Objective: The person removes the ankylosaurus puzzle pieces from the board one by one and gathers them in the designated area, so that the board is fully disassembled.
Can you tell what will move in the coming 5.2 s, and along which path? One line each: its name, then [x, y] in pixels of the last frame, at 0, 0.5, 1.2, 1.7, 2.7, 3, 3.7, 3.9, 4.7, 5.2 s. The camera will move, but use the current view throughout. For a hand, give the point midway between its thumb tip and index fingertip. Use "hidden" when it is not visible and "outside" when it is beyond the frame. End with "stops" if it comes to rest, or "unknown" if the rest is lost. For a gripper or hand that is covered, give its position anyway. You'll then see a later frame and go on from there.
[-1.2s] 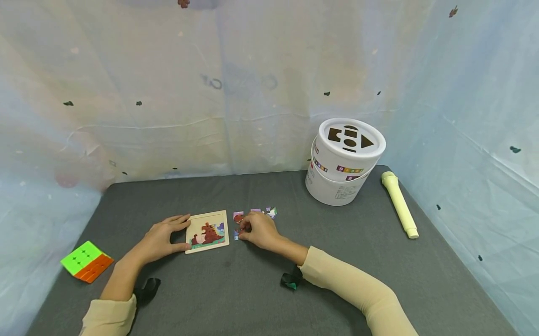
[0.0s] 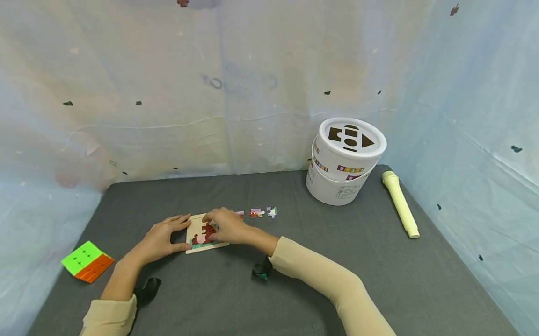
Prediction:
dark red center puzzle piece: [207, 230] [207, 230] [208, 229] [207, 229] [208, 229] [208, 229] [214, 226] [226, 222] [256, 223] [259, 226]
right hand: [201, 231] [199, 231] [198, 231] [198, 231] [202, 229] [202, 228] [207, 222] [217, 216] [249, 223] [253, 226]

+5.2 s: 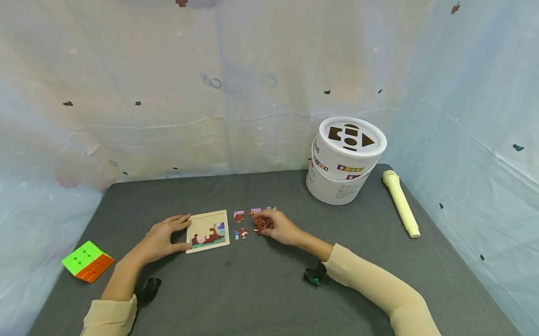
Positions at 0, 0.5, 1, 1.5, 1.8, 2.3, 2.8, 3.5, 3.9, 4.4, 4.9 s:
right hand: [252, 226] [250, 226] [250, 226] [251, 229] [251, 230] [251, 231] [251, 231] [244, 227] [220, 222] [209, 226] [210, 228]

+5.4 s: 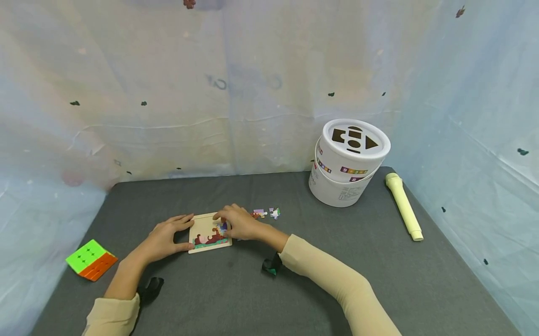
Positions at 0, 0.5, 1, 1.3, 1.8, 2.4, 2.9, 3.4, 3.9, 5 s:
blue and purple edge puzzle piece: [221, 228] [222, 228] [222, 227] [222, 227] [221, 226] [222, 225] [223, 222] [237, 221] [270, 222] [276, 226]
right hand: [213, 228] [212, 231] [213, 231] [213, 231] [212, 228] [213, 228] [214, 224] [231, 218] [264, 221] [270, 228]

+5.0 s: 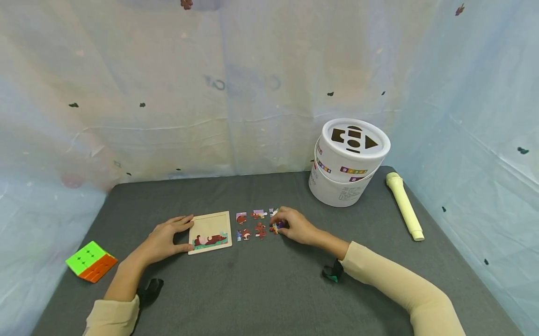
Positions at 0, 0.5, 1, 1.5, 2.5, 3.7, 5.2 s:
right hand: [269, 229] [271, 227] [271, 229] [271, 227] [224, 229] [191, 243] [192, 241]

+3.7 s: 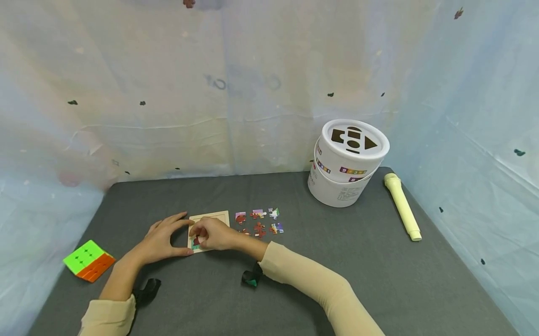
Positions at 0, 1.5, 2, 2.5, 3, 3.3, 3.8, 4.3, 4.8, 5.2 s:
green, red and pink corner puzzle piece: [197, 244] [198, 242] [199, 240] [209, 235] [228, 232] [237, 238] [243, 251] stops
right hand: [190, 242] [191, 240] [192, 238] [203, 232] [222, 230] [231, 235] [237, 249] [236, 255] stops

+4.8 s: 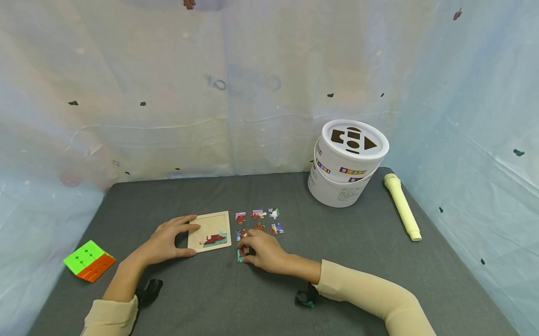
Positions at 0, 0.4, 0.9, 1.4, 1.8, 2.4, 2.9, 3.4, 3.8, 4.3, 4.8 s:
red and green edge puzzle piece: [210, 241] [210, 241] [210, 241] [210, 241] [210, 241] [210, 241] [209, 240] [207, 266] [207, 266] [209, 268] [210, 270]
right hand: [235, 257] [237, 256] [238, 261] [238, 259] [220, 244] [204, 240] [205, 243] [203, 251] [203, 266] [202, 278] [205, 278]

